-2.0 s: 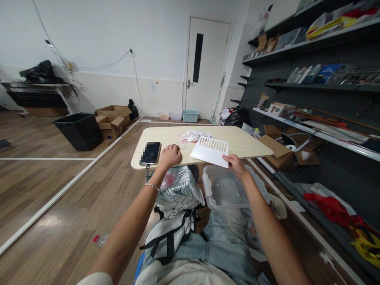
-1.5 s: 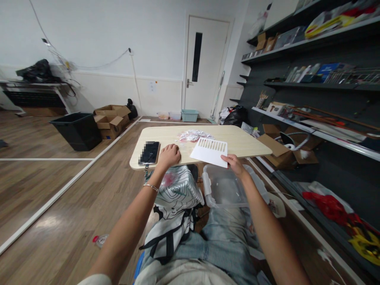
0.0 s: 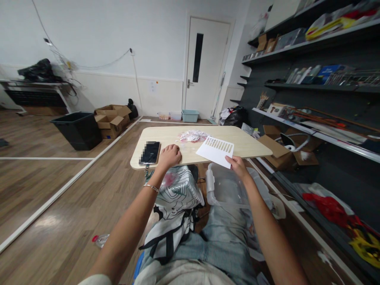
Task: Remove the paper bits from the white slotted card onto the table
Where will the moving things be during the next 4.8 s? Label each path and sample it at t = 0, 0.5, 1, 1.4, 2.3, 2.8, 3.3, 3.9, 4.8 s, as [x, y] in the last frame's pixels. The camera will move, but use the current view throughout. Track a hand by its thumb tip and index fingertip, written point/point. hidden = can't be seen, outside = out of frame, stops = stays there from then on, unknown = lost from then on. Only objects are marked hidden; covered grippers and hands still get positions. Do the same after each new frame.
right hand: [224, 156]/[228, 164] [224, 156]/[227, 164] [221, 159]/[226, 168] [220, 159]/[224, 167] [220, 160]/[225, 169] [218, 160]/[223, 170] [217, 160]/[222, 169] [218, 160]/[224, 170] [215, 160]/[220, 170]

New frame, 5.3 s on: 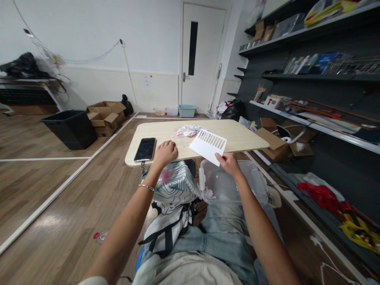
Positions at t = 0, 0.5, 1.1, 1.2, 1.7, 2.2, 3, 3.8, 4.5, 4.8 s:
left hand: [175, 147]/[175, 146] [176, 148]/[176, 148] [176, 148]/[176, 146] [176, 147]/[176, 145] [175, 142]/[175, 139] [175, 141]/[175, 140] [175, 141]/[176, 140] [177, 148]/[177, 146] [180, 147]/[177, 143] [184, 145]/[177, 141]
right hand: [215, 153]/[220, 162] [213, 155]/[220, 165] [215, 153]/[220, 161] [219, 152]/[223, 161] [221, 151]/[224, 159] [221, 150]/[225, 158] [221, 151]/[224, 158] [215, 159]/[222, 170] [217, 150]/[220, 159] [217, 150]/[220, 158]

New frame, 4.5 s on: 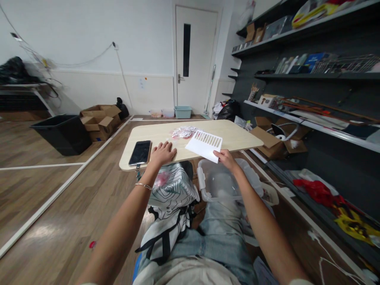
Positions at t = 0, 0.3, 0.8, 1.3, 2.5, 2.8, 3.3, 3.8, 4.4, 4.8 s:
white slotted card: [205, 145] [204, 144] [202, 145] [200, 147] [194, 149] [201, 144] [203, 146] [194, 149] [193, 151] [192, 152]
right hand: [212, 151]/[216, 159] [212, 150]/[216, 159] [210, 151]/[215, 159] [209, 152]/[215, 160] [204, 153]/[211, 162] [210, 149]/[214, 159] [212, 150]/[217, 159] [204, 153]/[212, 162] stops

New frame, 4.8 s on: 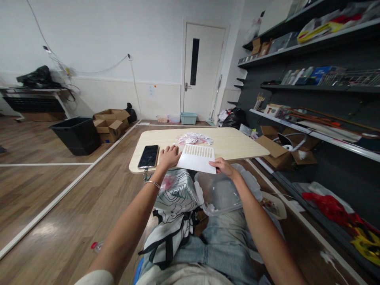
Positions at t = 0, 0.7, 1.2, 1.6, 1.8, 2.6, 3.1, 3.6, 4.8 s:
white slotted card: [197, 158] [206, 154] [210, 153] [213, 152] [213, 152] [231, 152] [228, 152] [222, 152] [215, 152]
right hand: [208, 162]/[215, 170] [217, 157]/[220, 166] [218, 157]/[222, 165] [221, 156]/[223, 164] [221, 157]/[222, 164] [235, 158]/[237, 166] [233, 158]/[235, 165] [227, 158]/[230, 166] [219, 159]/[224, 168]

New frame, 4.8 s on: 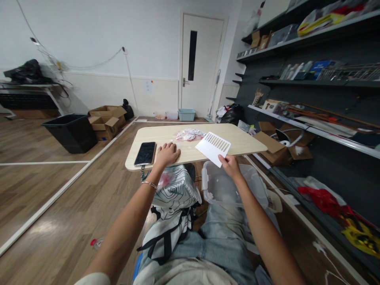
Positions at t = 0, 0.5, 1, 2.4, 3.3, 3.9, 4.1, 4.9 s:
white slotted card: [214, 148] [211, 150] [202, 148] [205, 148] [206, 150] [199, 149] [202, 148] [217, 148]
right hand: [218, 155]/[222, 164] [213, 158]/[219, 169] [206, 157]/[210, 167] [211, 154]/[215, 162] [211, 158]/[215, 168] [204, 157]/[209, 167] [207, 157]/[212, 165] [221, 155]/[223, 161]

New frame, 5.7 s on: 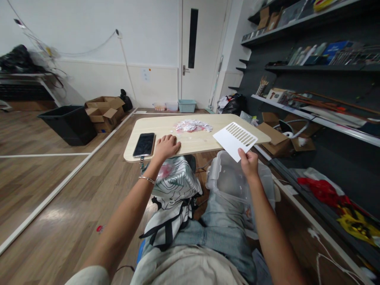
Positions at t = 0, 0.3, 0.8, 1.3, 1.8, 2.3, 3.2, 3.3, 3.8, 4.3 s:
white slotted card: [235, 140] [247, 141] [238, 139] [227, 139] [216, 139] [209, 139] [211, 139] [210, 139] [197, 143] [202, 136]
right hand: [238, 148]/[239, 158] [249, 148]/[247, 156] [241, 146]/[240, 152] [232, 145]/[231, 150] [221, 145]/[221, 152] [215, 145]/[217, 153] [216, 145]/[220, 154] [215, 145]/[220, 155] [196, 159]/[199, 167] [201, 150]/[202, 158]

